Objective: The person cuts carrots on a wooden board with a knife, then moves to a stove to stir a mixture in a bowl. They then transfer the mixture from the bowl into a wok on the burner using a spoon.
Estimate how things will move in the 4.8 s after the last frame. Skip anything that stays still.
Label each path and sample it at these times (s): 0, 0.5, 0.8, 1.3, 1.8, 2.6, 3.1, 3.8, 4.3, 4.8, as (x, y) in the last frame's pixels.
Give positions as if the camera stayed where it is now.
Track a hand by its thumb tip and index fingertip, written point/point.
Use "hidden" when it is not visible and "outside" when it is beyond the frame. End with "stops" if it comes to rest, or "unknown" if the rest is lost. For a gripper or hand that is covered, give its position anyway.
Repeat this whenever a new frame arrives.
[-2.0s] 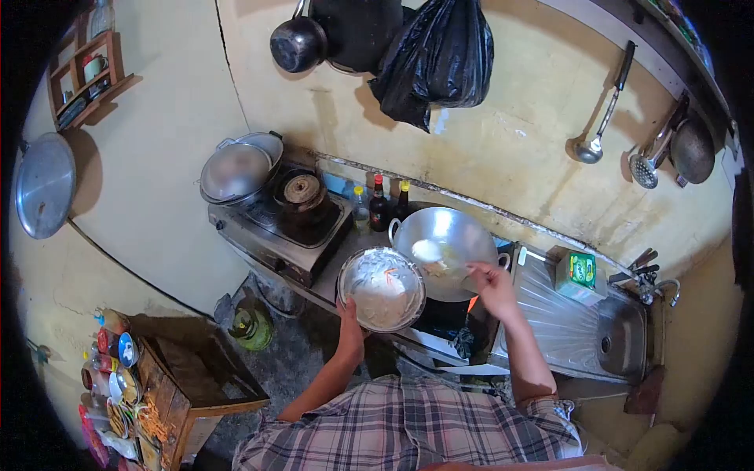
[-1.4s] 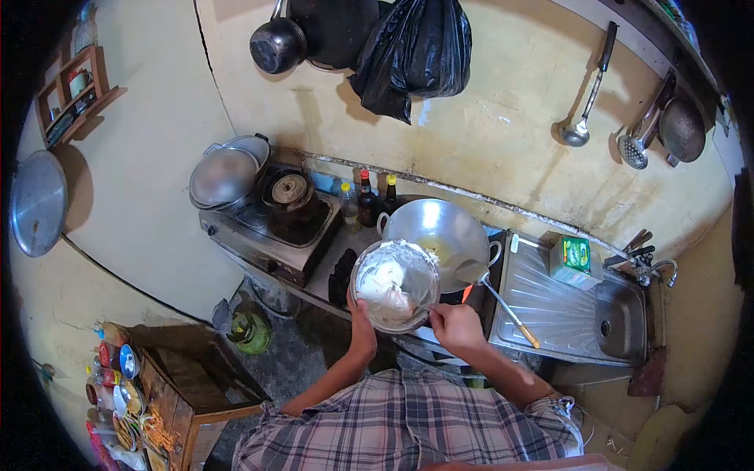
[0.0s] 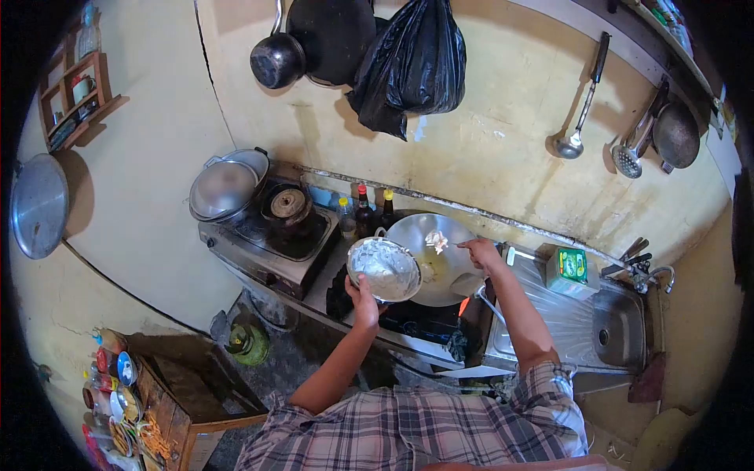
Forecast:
metal mixing bowl of batter: (384, 270) (335, 300) (318, 310) (323, 311) (344, 299) (392, 297) (385, 298) stops
metal spoon: (445, 243) (443, 242) (442, 245) (444, 249) (450, 227) (398, 295) (400, 287) (373, 308) (402, 288) (408, 295)
left hand: (358, 274)/(351, 275) (303, 315)/(321, 308) (288, 326)/(298, 321) (289, 326)/(308, 319) (304, 314)/(325, 307) (346, 310)/(361, 298) (336, 313)/(355, 296) (337, 311)/(358, 298) (339, 314)/(353, 298) (336, 316)/(349, 297)
right hand: (466, 245)/(457, 245) (457, 239)/(456, 242) (455, 239)/(456, 240) (459, 244)/(461, 245) (473, 237)/(466, 241) (420, 309)/(413, 300) (426, 304)/(421, 294) (404, 334)/(394, 316) (419, 312)/(413, 300) (431, 308)/(427, 299)

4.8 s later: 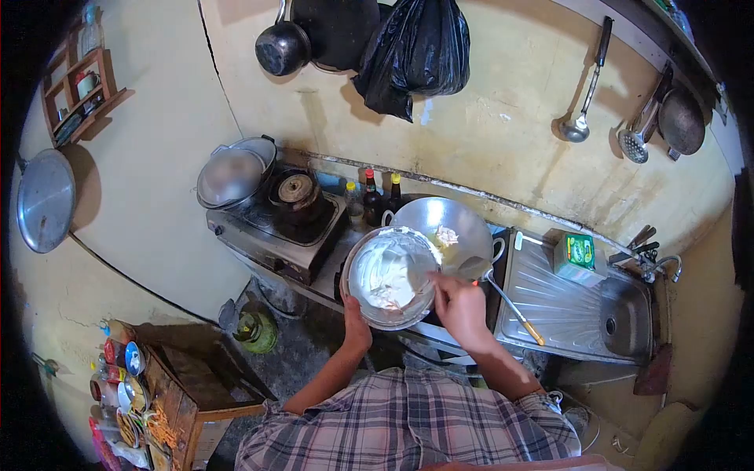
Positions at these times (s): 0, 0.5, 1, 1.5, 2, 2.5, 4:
metal mixing bowl of batter: (392, 277) (394, 279) (389, 279) (393, 281) (386, 279) (384, 276) (382, 255)
metal spoon: (415, 273) (415, 294) (407, 299) (393, 301) (395, 293) (402, 292) (417, 250)
left hand: (342, 296)/(356, 277) (361, 298)/(349, 268) (354, 303)/(342, 273) (357, 305)/(351, 280) (349, 302)/(345, 281) (346, 306)/(340, 280) (354, 264)/(349, 263)
right hand: (438, 287)/(433, 277) (439, 309)/(437, 296) (427, 309)/(426, 302) (416, 305)/(406, 305) (428, 305)/(417, 297) (426, 302)/(425, 295) (441, 243)/(434, 247)

